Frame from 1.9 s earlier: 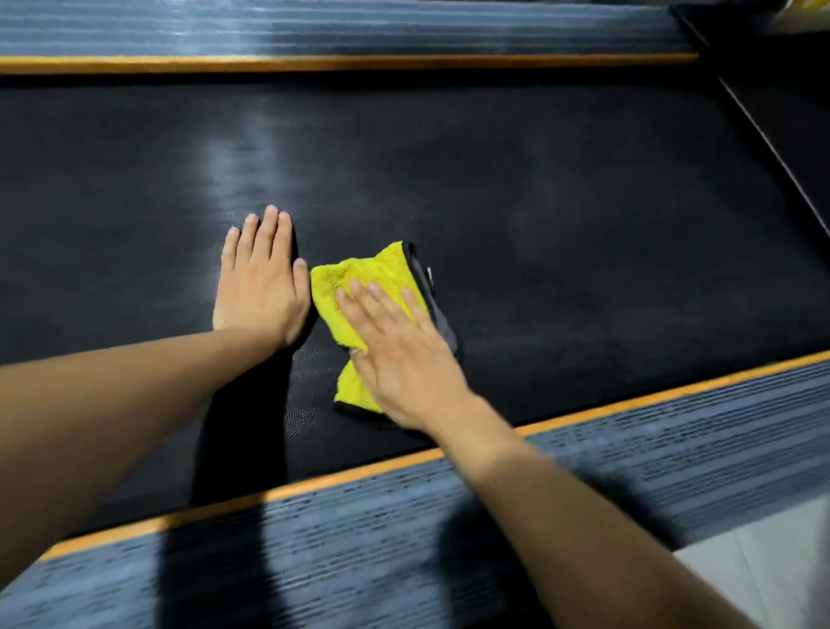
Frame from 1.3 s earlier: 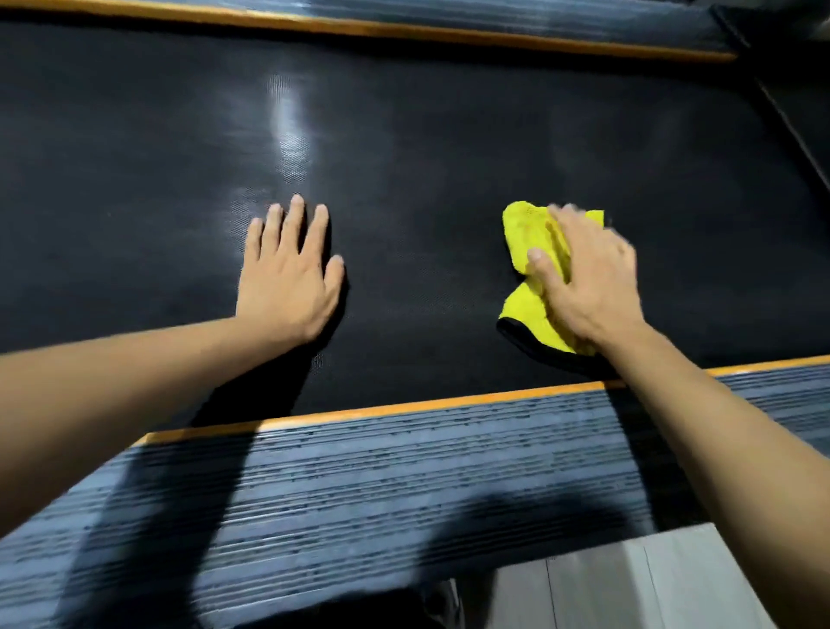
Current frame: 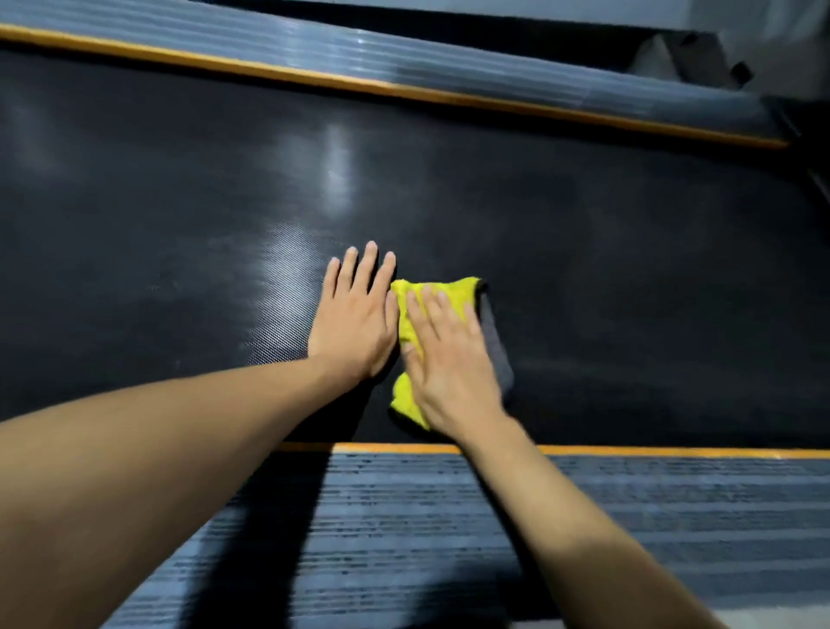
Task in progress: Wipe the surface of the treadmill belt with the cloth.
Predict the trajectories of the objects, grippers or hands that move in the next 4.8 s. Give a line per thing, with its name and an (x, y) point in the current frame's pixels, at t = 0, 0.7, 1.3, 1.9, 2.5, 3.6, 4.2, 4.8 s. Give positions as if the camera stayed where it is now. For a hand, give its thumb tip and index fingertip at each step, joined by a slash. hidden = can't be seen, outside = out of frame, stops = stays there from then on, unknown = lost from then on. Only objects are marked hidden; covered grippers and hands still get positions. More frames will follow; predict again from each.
yellow and grey cleaning cloth: (447, 344) (424, 226) (403, 196) (334, 156) (447, 157) (236, 198) (332, 219) (415, 259)
left hand: (389, 293)/(381, 259) (309, 219)/(307, 186) (309, 218)/(305, 185) (261, 200)/(254, 165) (254, 194)/(243, 154) (148, 226)/(130, 196) (144, 224)/(130, 194) (117, 277)/(117, 239)
right hand: (418, 342)/(423, 296) (402, 201)/(409, 167) (374, 202)/(378, 176) (310, 134)/(316, 120) (425, 134)/(446, 119) (207, 197)/(212, 154) (299, 223)/(324, 202) (397, 255)/(417, 217)

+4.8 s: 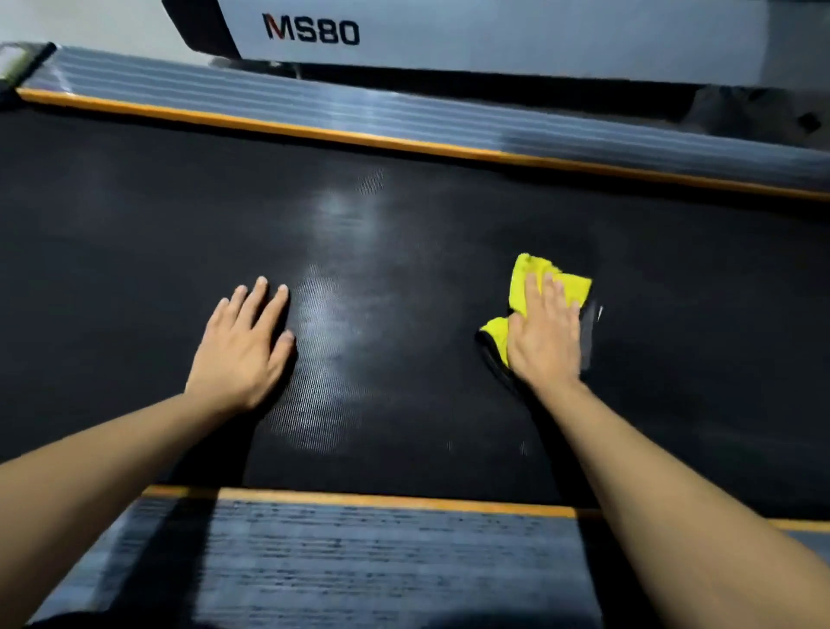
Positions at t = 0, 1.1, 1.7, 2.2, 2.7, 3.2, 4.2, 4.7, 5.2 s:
yellow and grey cleaning cloth: (541, 318) (348, 389) (434, 387) (614, 406) (342, 394) (540, 384) (431, 359) (316, 280) (337, 190)
left hand: (288, 335)/(278, 297) (278, 468)/(278, 333) (284, 475)/(284, 334) (285, 472)/(283, 335) (283, 466)/(280, 333) (281, 472)/(279, 336) (222, 324)/(231, 289) (193, 286)/(207, 254) (197, 287)/(207, 248)
right hand: (525, 314)/(542, 278) (326, 398)/(327, 339) (400, 402)/(418, 343) (585, 400)/(605, 361) (316, 408)/(309, 349) (509, 381)/(532, 342) (403, 370)/(413, 324) (290, 282)/(301, 239) (310, 189)/(325, 159)

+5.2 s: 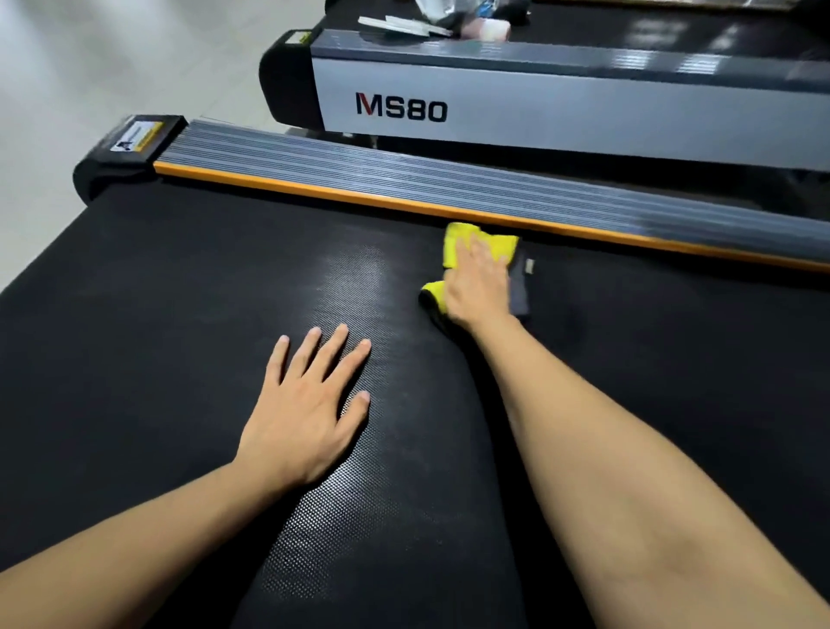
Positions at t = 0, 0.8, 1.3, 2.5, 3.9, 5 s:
yellow and grey cleaning cloth: (479, 274) (414, 270) (542, 284) (356, 362) (464, 377) (365, 449)
left hand: (365, 392)/(365, 342) (366, 387)/(366, 337) (365, 386)/(365, 335) (277, 446)/(270, 393) (270, 439)/(268, 392) (307, 545)/(285, 416)
right hand: (452, 272)/(464, 241) (390, 272)/(396, 240) (520, 279)/(542, 250) (323, 370)/(332, 315) (433, 377)/(455, 337) (325, 484)/(331, 409)

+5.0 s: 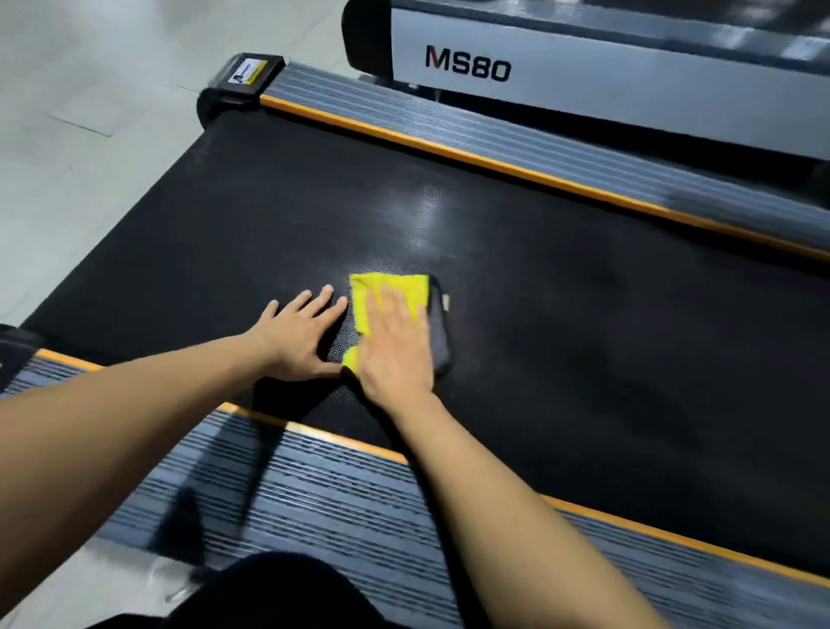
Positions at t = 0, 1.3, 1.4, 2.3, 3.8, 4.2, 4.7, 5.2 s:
yellow and grey cleaning cloth: (397, 324) (528, 395) (502, 387) (433, 355) (292, 147) (297, 156) (264, 142) (375, 183)
left hand: (352, 372)/(345, 293) (306, 409)/(312, 309) (306, 409)/(310, 308) (307, 403)/(288, 300) (225, 226)/(220, 195) stops
right hand: (367, 340)/(377, 293) (500, 399)/(506, 354) (470, 389)/(477, 346) (404, 365)/(416, 322) (266, 143)/(280, 118) (278, 158)/(287, 134) (241, 143)/(243, 118) (352, 178)/(371, 161)

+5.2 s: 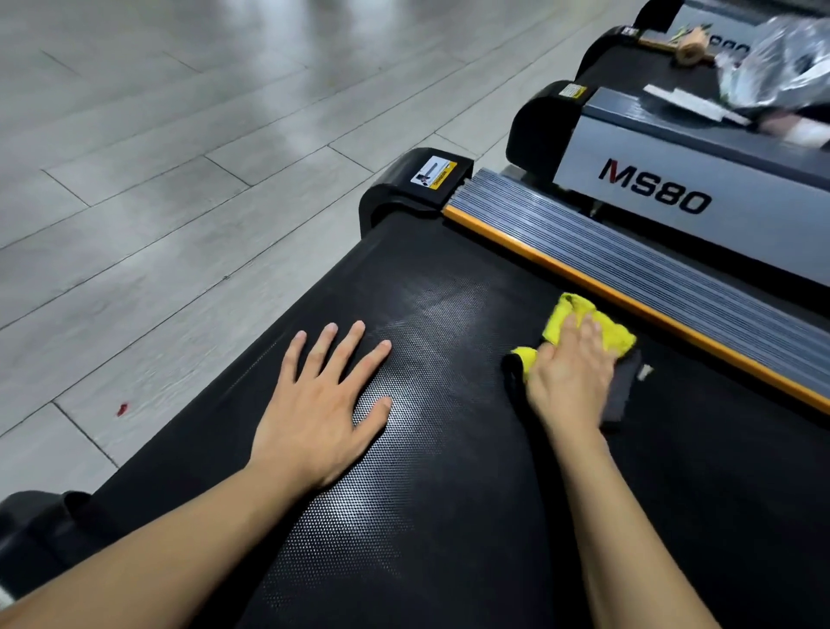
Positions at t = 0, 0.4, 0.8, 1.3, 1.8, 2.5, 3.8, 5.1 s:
yellow and grey cleaning cloth: (577, 357) (406, 282) (610, 405) (351, 320) (562, 468) (215, 484) (269, 569) outside
left hand: (389, 394)/(384, 337) (379, 396)/(375, 350) (336, 442)/(341, 376) (285, 481)/(291, 404) (270, 511)/(284, 416) (143, 579)/(133, 474) (148, 578)/(178, 494) (220, 592)/(244, 510)
right hand: (551, 346)/(572, 321) (383, 283)/(385, 248) (586, 399)/(609, 368) (321, 324)/(333, 281) (534, 469)/(554, 421) (189, 521)/(150, 462) (255, 625)/(221, 550) (601, 627)/(622, 556)

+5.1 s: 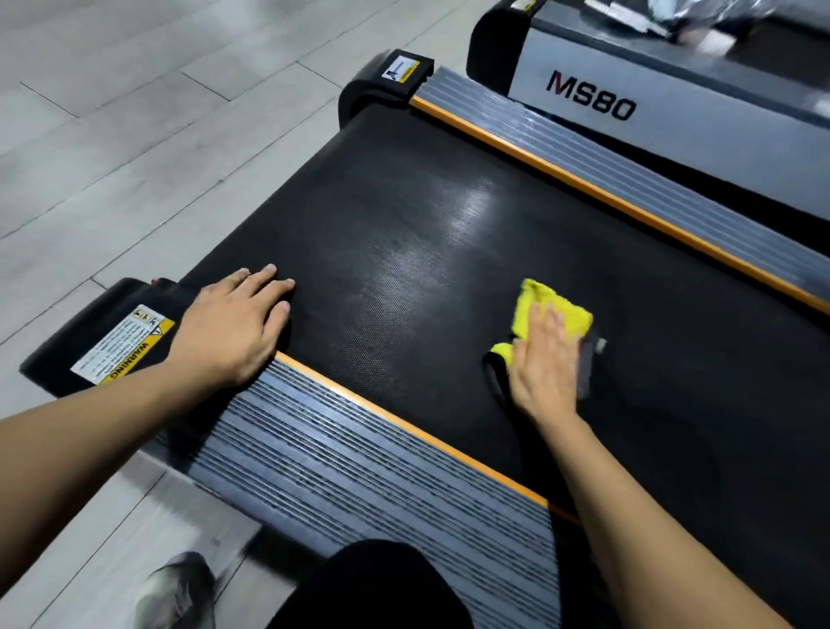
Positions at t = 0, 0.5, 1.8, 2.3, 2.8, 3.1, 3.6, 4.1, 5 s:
yellow and grey cleaning cloth: (545, 342) (341, 321) (231, 245) (353, 129) (227, 243) (358, 188) (418, 155) (632, 259) (606, 334)
left hand: (287, 300)/(289, 280) (273, 291)/(268, 280) (221, 272)/(211, 284) (230, 276)/(230, 292) (204, 265)/(196, 256) (295, 258)/(291, 243) (348, 261)/(344, 222) (348, 264)/(344, 227) (336, 281)/(334, 246)
right hand: (516, 340)/(532, 309) (332, 349)/(305, 306) (192, 253)/(192, 258) (339, 117)/(338, 129) (210, 289)/(191, 265) (340, 195)/(344, 177) (394, 161)/(407, 149) (614, 251)/(632, 246) (578, 330)/(606, 314)

